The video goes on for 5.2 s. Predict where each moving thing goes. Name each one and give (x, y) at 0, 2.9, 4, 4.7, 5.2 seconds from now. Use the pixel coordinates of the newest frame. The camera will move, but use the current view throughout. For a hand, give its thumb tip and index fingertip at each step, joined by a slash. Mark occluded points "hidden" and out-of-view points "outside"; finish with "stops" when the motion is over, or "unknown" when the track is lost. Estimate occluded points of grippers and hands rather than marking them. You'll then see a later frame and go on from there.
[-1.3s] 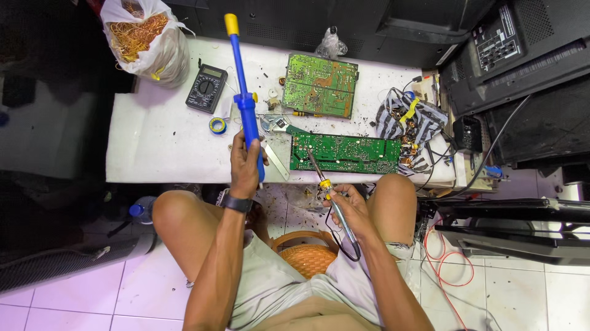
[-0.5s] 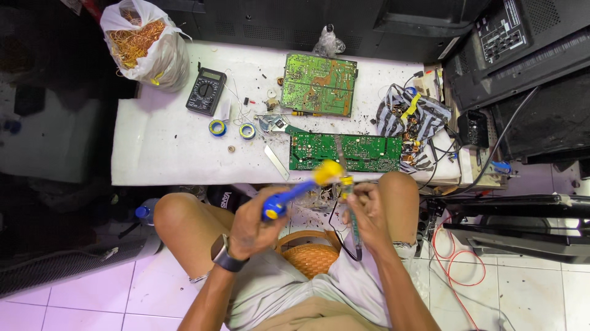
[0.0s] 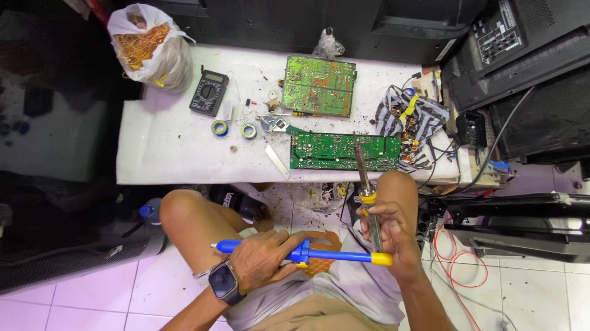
blue and yellow desoldering pump: (301, 253) (316, 193) (295, 257) (318, 216) (249, 112)
soldering iron with yellow collar: (369, 201) (372, 194) (377, 201) (397, 147) (338, 184)
left hand: (301, 266)/(301, 238) (516, 311)/(509, 234) (310, 249)/(312, 247) (322, 218)/(327, 207) (271, 120)/(259, 101)
right hand: (387, 226)/(374, 216) (358, 214)/(372, 202) (398, 229)/(378, 222) (410, 171)/(401, 156) (327, 204)/(334, 183)

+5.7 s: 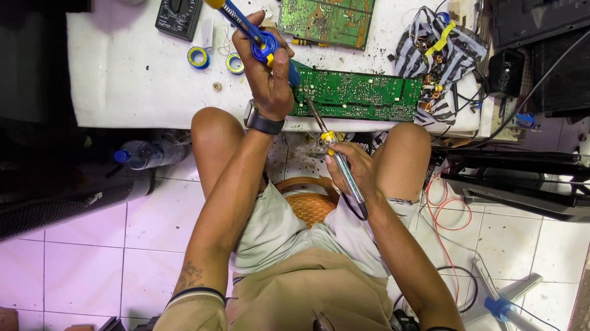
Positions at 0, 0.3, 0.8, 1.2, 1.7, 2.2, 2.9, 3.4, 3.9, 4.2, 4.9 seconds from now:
blue and yellow desoldering pump: (256, 39) (258, 43) (246, 48) (249, 50) (255, 54) (254, 54) (252, 57) (250, 55) (248, 56) (252, 57) (264, 71)
soldering iron with yellow collar: (335, 153) (336, 151) (336, 146) (334, 145) (341, 136) (351, 124) (344, 135) (344, 135) (343, 136) (341, 136) (338, 143)
left hand: (280, 52)/(263, 18) (283, 53)/(265, 24) (268, 59)/(255, 33) (272, 65)/(259, 36) (278, 68)/(265, 38) (276, 69)/(264, 39) (279, 71)/(264, 38) (275, 71)/(260, 39) (274, 73)/(259, 39) (276, 72)/(261, 40) (286, 86)/(275, 55)
right hand: (329, 158)/(333, 149) (330, 153)/(334, 142) (329, 150)/(333, 139) (326, 150)/(328, 140) (336, 142)/(341, 132) (348, 128)/(353, 120) (339, 139)/(344, 135) (339, 139)/(344, 134) (339, 140)/(343, 136) (336, 142)/(339, 136) (330, 146)/(336, 140)

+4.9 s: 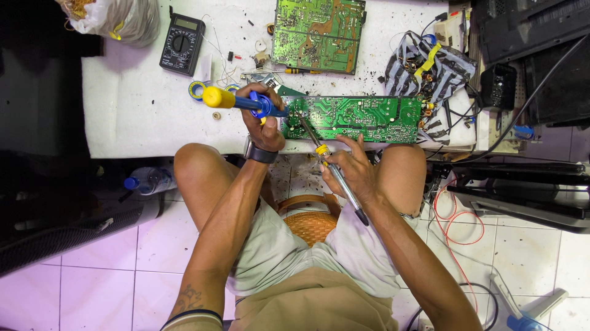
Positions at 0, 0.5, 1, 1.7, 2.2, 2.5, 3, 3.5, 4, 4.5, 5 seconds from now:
blue and yellow desoldering pump: (253, 105) (241, 111) (252, 125) (254, 126) (253, 125) (252, 124) (252, 124) (255, 124) (258, 124) (259, 124) (253, 123)
left hand: (273, 117)/(263, 89) (238, 123)/(257, 103) (253, 134)/(270, 113) (258, 135)/(272, 115) (258, 136)/(272, 114) (256, 134)/(271, 114) (256, 134)/(270, 113) (259, 134)/(273, 114) (261, 129)/(274, 113) (262, 130)/(275, 113) (255, 133)/(271, 113)

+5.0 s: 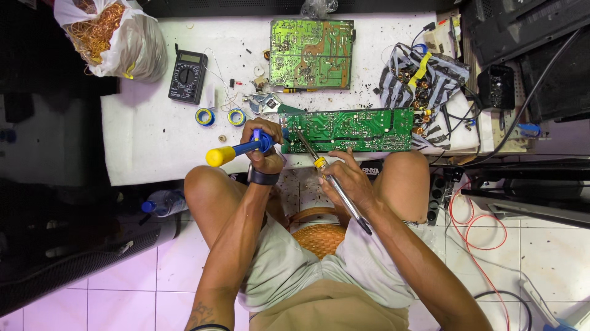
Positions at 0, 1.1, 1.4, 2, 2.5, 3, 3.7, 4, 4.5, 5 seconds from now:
blue and yellow desoldering pump: (252, 145) (253, 144) (253, 143) (251, 143) (251, 143) (251, 143) (253, 139) (243, 133) (246, 117) (248, 113)
left hand: (253, 154)/(269, 134) (255, 154)/(270, 134) (255, 153)/(270, 133) (254, 152)/(268, 132) (253, 152)/(267, 132) (253, 151)/(267, 131) (254, 149)/(268, 129) (256, 148)/(255, 119) (268, 128)/(252, 99) (270, 126)/(254, 97)

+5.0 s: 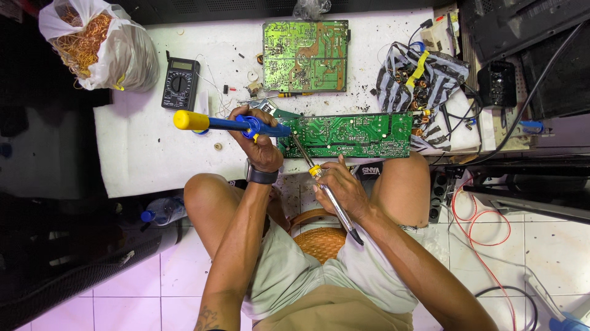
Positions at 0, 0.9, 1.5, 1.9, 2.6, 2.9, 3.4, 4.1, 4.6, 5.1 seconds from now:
blue and yellow desoldering pump: (240, 126) (228, 162) (301, 198) (299, 274) (301, 310) (307, 304) (311, 193) (238, 110) (244, 107) (246, 108)
soldering iron with yellow collar: (324, 185) (343, 187) (393, 192) (398, 273) (375, 311) (355, 299) (456, 197) (330, 188) stops
left hand: (263, 139)/(246, 108) (255, 173)/(235, 138) (289, 198)/(299, 181) (294, 263)/(303, 256) (326, 303)/(322, 301) (352, 299)/(343, 299) (307, 217)/(296, 191) (256, 126)/(241, 121) (260, 133)/(241, 120) (260, 136)/(242, 117)
right hand: (316, 187)/(319, 184) (337, 191)/(343, 183) (385, 202)/(387, 188) (401, 283)/(398, 272) (383, 328)/(377, 310) (365, 316)/(362, 300) (455, 205)/(460, 192) (322, 190)/(326, 183) stops

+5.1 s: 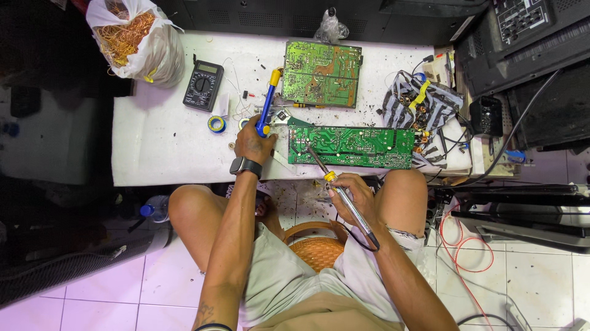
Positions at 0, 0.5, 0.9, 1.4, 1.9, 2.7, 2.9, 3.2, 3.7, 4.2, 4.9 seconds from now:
blue and yellow desoldering pump: (266, 110) (266, 111) (268, 112) (278, 114) stops
left hand: (276, 138)/(261, 119) (271, 134)/(264, 125) (277, 129)/(274, 123) (286, 133)/(281, 126) stops

